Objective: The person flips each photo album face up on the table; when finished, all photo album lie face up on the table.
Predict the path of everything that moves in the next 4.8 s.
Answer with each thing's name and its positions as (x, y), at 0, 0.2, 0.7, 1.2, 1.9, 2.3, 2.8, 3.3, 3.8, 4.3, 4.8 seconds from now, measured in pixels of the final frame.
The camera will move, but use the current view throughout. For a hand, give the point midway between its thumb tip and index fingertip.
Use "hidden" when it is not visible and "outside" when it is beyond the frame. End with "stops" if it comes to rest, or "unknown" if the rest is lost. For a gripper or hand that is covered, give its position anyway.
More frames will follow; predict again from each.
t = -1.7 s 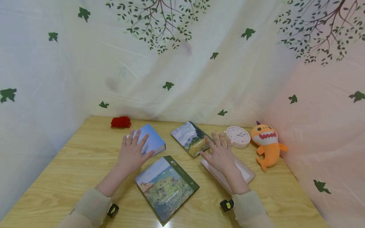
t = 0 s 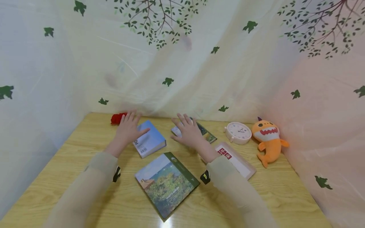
blue Polaroid photo album: (149, 138) (149, 138) (149, 138) (149, 138) (149, 136) (151, 134) (154, 128) (156, 123) (150, 127) (145, 131) (145, 137)
left hand: (146, 121) (145, 122) (147, 127) (148, 128) (149, 124) (150, 120) (151, 112) (147, 108) (142, 114) (138, 119) (136, 126)

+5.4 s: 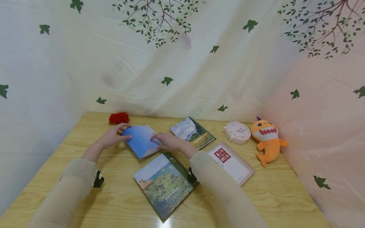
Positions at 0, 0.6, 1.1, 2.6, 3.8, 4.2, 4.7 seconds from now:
left hand: (132, 131) (132, 136) (142, 128) (183, 134) (182, 136) (183, 137) (185, 135)
right hand: (153, 145) (155, 147) (163, 137) (209, 135) (208, 134) (207, 133) (204, 130)

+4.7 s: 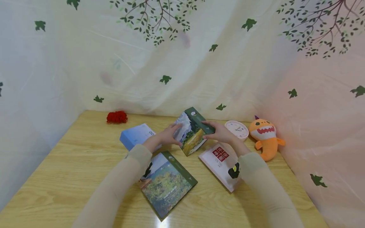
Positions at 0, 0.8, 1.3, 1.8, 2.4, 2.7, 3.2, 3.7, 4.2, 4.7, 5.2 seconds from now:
green album with wheat field and clouds cover: (193, 130) (188, 127) (185, 127) (182, 124) (179, 126) (177, 129) (179, 134) (182, 134) (185, 133) stops
left hand: (183, 134) (176, 118) (173, 113) (171, 114) (169, 114) (170, 117) (169, 124) (171, 126) stops
right hand: (203, 129) (196, 125) (193, 128) (189, 132) (187, 135) (186, 138) (187, 142) (188, 144) (188, 144) (189, 146) (190, 146)

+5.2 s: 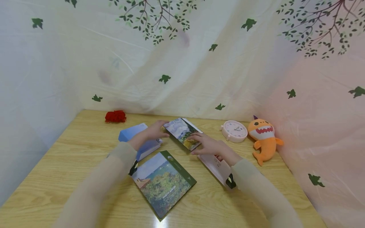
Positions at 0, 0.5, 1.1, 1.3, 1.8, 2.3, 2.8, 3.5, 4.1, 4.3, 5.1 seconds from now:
green album with garden painting cover: (163, 184) (163, 184) (163, 184) (163, 184) (163, 184) (163, 184) (168, 181) (176, 176) (180, 171) (179, 172) (168, 175)
left hand: (170, 128) (168, 138) (168, 155) (168, 157) (167, 157) (168, 157) (168, 154) (167, 147) (166, 145) (165, 145) (153, 152)
right hand: (190, 146) (188, 152) (183, 173) (183, 177) (183, 179) (183, 180) (185, 181) (192, 180) (193, 178) (191, 177) (179, 187)

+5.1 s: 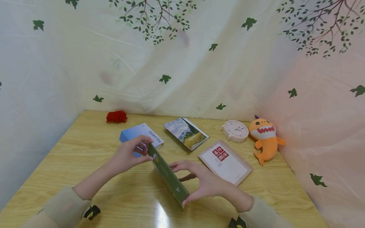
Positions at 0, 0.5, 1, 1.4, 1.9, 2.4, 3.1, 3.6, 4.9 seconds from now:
green album with garden painting cover: (168, 175) (159, 180) (164, 183) (169, 183) (173, 182) (172, 184) (174, 188) stops
left hand: (153, 151) (146, 157) (148, 163) (152, 168) (154, 172) (153, 175) (158, 167) (185, 156) (209, 156)
right hand: (179, 187) (167, 193) (170, 197) (177, 198) (179, 198) (177, 202) (188, 184) (215, 159) (240, 164)

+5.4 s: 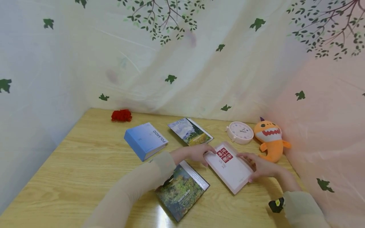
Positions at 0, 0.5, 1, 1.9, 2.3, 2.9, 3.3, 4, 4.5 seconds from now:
pale pink album with red characters: (230, 167) (229, 168) (229, 169) (231, 169) (233, 166) (235, 162) (237, 157) (238, 154) (230, 157)
left hand: (213, 159) (210, 158) (210, 160) (209, 160) (211, 155) (216, 151) (219, 144) (217, 142) (212, 142)
right hand: (242, 166) (241, 166) (238, 161) (237, 157) (238, 153) (242, 148) (242, 146) (236, 147) (228, 152)

